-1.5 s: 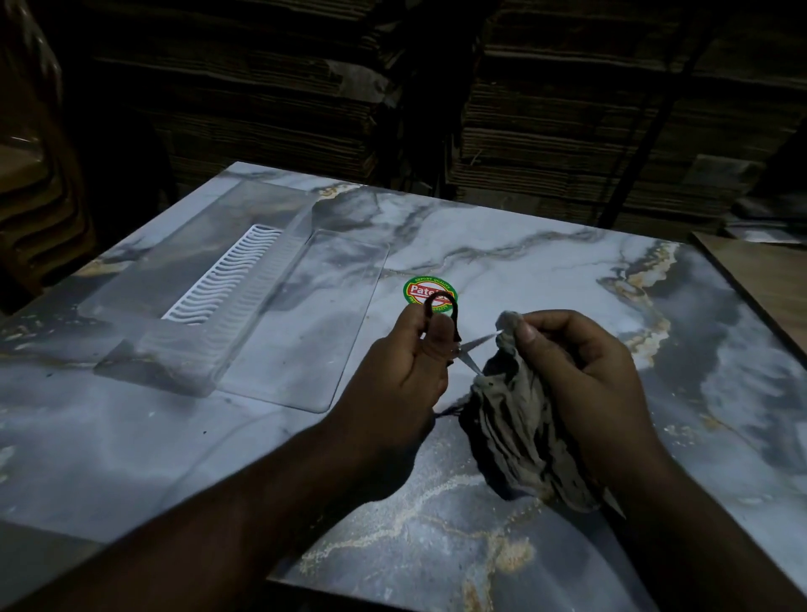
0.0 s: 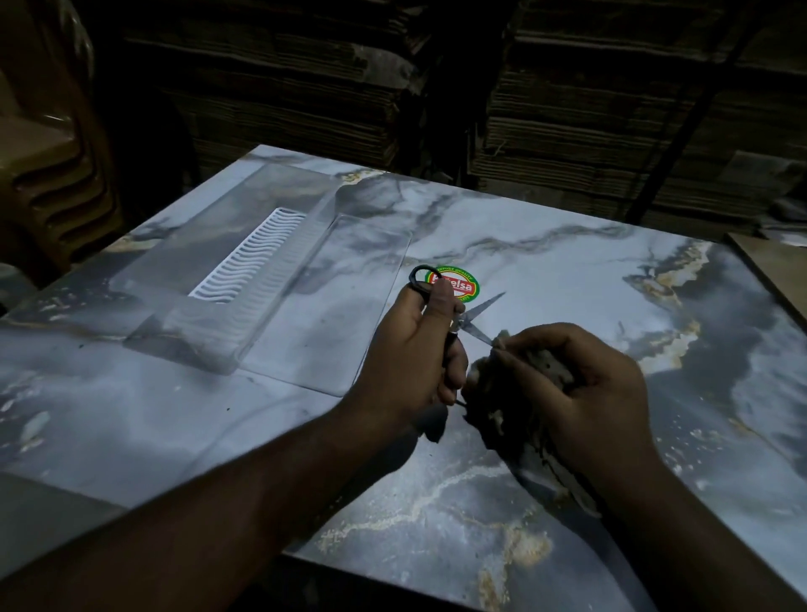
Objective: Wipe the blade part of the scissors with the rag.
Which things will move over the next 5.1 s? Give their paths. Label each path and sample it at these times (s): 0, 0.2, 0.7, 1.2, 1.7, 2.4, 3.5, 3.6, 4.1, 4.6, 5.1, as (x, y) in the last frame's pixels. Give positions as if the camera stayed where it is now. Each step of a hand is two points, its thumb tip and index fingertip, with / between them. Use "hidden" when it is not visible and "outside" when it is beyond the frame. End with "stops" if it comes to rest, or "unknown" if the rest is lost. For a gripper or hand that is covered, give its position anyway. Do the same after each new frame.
small black-handled scissors: (458, 322) (456, 323) (469, 344) (470, 350) (459, 342) (463, 347) (453, 339) (459, 340) (460, 347) stops
grey rag: (523, 397) (516, 396) (492, 393) (495, 403) (491, 393) (490, 389) (491, 377) (489, 378) (484, 387) (488, 400) (486, 392)
left hand: (442, 284)/(454, 315) (442, 295)/(454, 312) (464, 314)/(465, 329) (471, 323)/(469, 339) (454, 310)/(456, 326) (456, 316)/(459, 334) (444, 312)/(453, 334) (451, 314)/(459, 336) stops
right hand: (507, 357)/(508, 351) (531, 335)/(520, 324) (503, 368)/(497, 353) (494, 375)/(489, 363) (494, 383)/(505, 393) (480, 386)/(482, 364) (496, 371)/(494, 335) (492, 372)/(490, 345) (487, 374)/(486, 364) (488, 381)/(494, 383) (490, 374)/(487, 358)

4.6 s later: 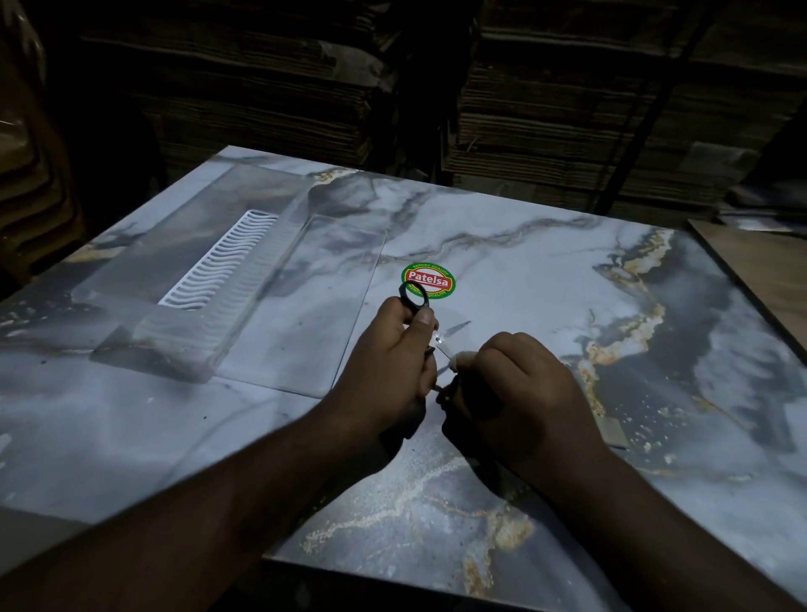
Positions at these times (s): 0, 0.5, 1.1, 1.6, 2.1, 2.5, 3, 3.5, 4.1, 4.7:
small black-handled scissors: (435, 338) (440, 340) (436, 336) (423, 327) (439, 340) (446, 338) (457, 334) (449, 342) stops
grey rag: (467, 391) (464, 383) (459, 380) (485, 388) (486, 374) (469, 378) (471, 384) (487, 380) (462, 387) (473, 380)
left hand: (425, 311)/(432, 333) (430, 311)/(435, 333) (430, 312)/(439, 334) (409, 304)/(426, 323) (432, 308)/(449, 331) (437, 312)/(458, 341) (447, 318)/(472, 334) (434, 313)/(463, 333) (438, 318)/(464, 338) (433, 313)/(454, 335)
right hand: (466, 372)/(472, 374) (467, 365)/(464, 350) (454, 368)/(456, 347) (484, 355)/(484, 348) (472, 362)/(473, 335) (464, 359)/(465, 358) (467, 361)/(477, 371) (490, 349)/(495, 352) (460, 371)/(465, 375) (462, 358)/(468, 358)

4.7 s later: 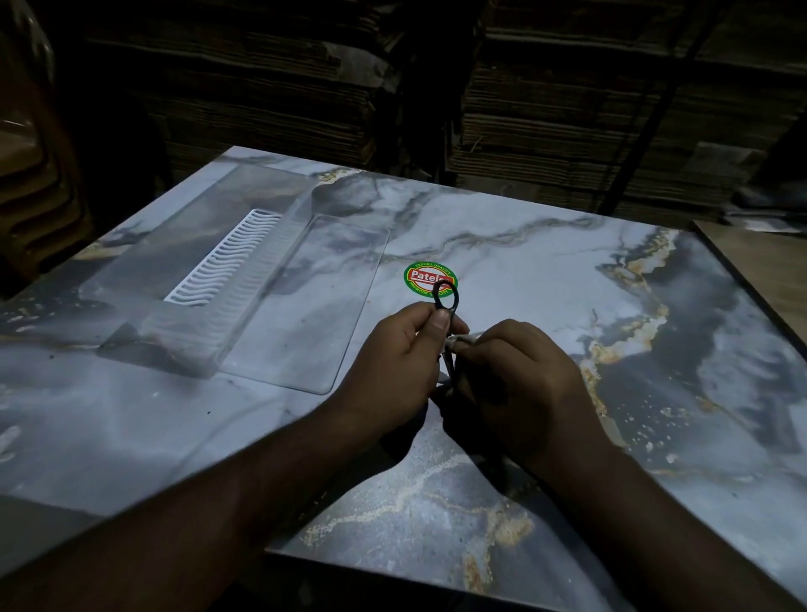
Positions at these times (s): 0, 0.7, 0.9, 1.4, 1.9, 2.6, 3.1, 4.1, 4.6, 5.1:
grey rag: (474, 379) (487, 379) (486, 385) (479, 382) (509, 383) (481, 379) (481, 377) (506, 386) (481, 386) (482, 386)
left hand: (434, 311)/(456, 334) (443, 315)/(458, 308) (445, 323)/(461, 315) (444, 314)/(458, 311) (437, 308)/(450, 308) (439, 312)/(455, 310) (448, 317)/(463, 312) (431, 307)/(448, 309) (444, 314)/(456, 322) (447, 321)/(459, 331)
right hand: (463, 356)/(470, 357) (472, 352)/(481, 359) (464, 353)/(482, 372) (470, 350)/(487, 371) (522, 316)/(518, 314) (460, 356)/(463, 353) (467, 351)/(474, 357) (514, 324)/(516, 327) (477, 344)/(482, 349) (481, 346)/(489, 352)

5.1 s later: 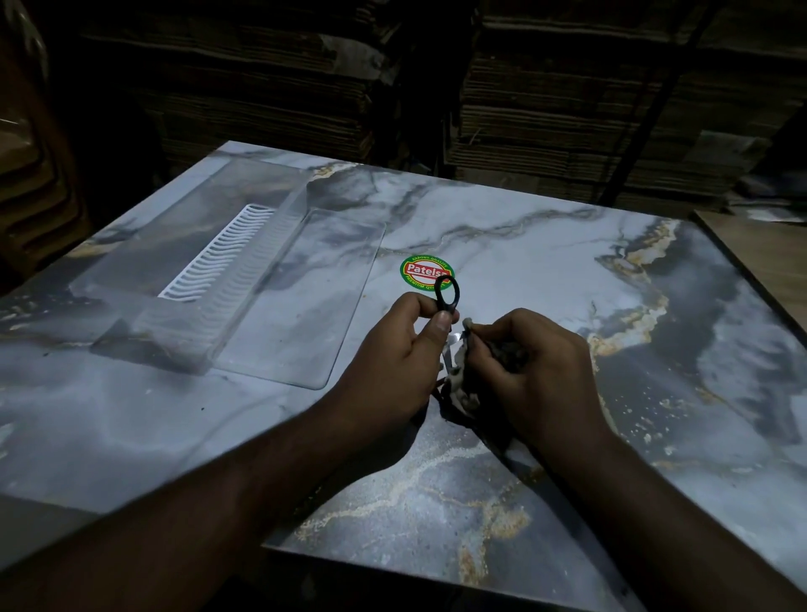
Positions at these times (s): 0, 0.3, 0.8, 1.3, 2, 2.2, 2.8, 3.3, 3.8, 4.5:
grey rag: (479, 379) (478, 379) (487, 378) (479, 380) (487, 372) (514, 374) (515, 377) (506, 380) (488, 378) (486, 382)
left hand: (442, 314)/(455, 324) (446, 308)/(455, 318) (445, 305)/(458, 317) (448, 304)/(453, 314) (438, 305)/(451, 317) (433, 302)/(451, 314) (430, 301)/(445, 309) (442, 306)/(461, 315) (435, 308)/(458, 320) (438, 315)/(456, 325)
right hand: (477, 338)/(486, 344) (465, 341)/(478, 349) (481, 333)/(482, 335) (467, 343)/(472, 344) (487, 332)/(483, 324) (529, 314)/(522, 308) (532, 316)/(526, 313) (516, 323)/(512, 320) (475, 350)/(461, 329) (465, 359)/(461, 345)

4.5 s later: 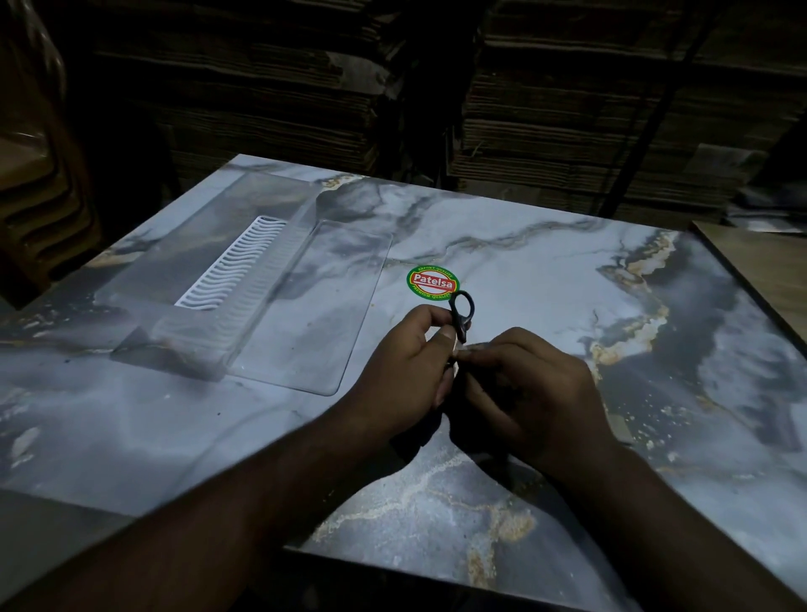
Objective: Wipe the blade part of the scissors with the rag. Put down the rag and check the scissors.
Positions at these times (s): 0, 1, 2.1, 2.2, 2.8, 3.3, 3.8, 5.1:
small black-handled scissors: (458, 338) (451, 341) (455, 339) (454, 337) (456, 344) (457, 338) (452, 337) (467, 323)
grey rag: (492, 389) (499, 367) (498, 381) (502, 375) (482, 399) (480, 392) (508, 379) (619, 360)
left hand: (444, 324)/(461, 333) (440, 313)/(458, 327) (440, 316)/(461, 329) (437, 313)/(458, 325) (450, 325)/(470, 338) (449, 321)/(470, 340) (440, 314)/(459, 326) (456, 317)/(459, 317)
right hand: (471, 366)/(467, 353) (501, 340)/(499, 319) (483, 350)/(475, 335) (506, 334)/(499, 321) (471, 374)/(471, 369) (473, 371)/(470, 345) (525, 322)/(516, 309) (555, 378)/(545, 395)

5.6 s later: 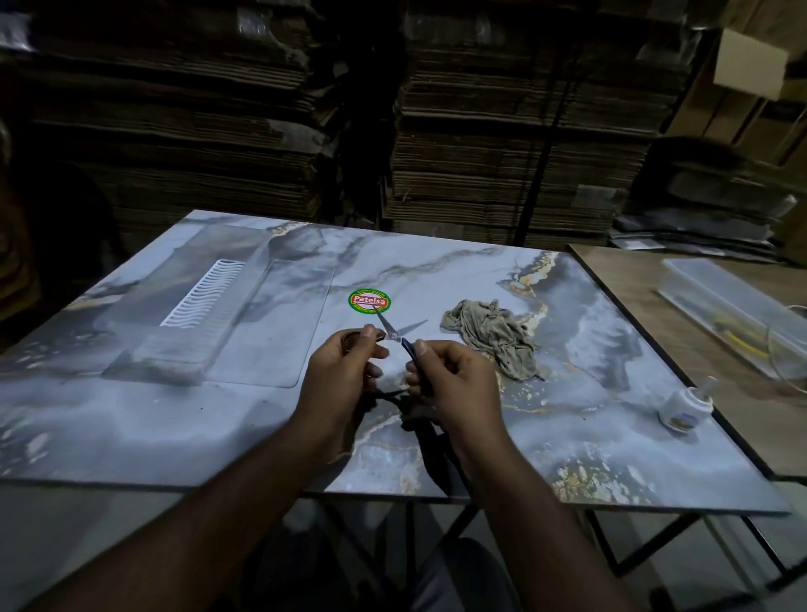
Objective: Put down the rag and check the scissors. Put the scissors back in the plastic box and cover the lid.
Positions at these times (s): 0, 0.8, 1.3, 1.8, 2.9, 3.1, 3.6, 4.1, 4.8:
small black-handled scissors: (393, 336) (368, 327) (215, 238) (212, 295) hidden hidden (207, 302) stops
clear plastic lid: (271, 324) (271, 324) (271, 324) (271, 324) (305, 261) (299, 195) (212, 284) stops
left hand: (367, 332)/(382, 339) (363, 351)/(370, 349) (198, 241)/(204, 258) (207, 300)/(188, 299) (288, 273)/(291, 249) (284, 241)/(286, 244) (178, 230)/(169, 266) (167, 263)/(163, 265) (163, 261)/(169, 268)
right hand: (422, 347)/(413, 359) (372, 341)/(373, 355) (373, 317)/(358, 333) (356, 348)/(348, 358) (355, 214)/(354, 217) (349, 213)/(381, 186) (236, 270)/(239, 276) (202, 272)/(240, 268) (231, 282)/(246, 274)

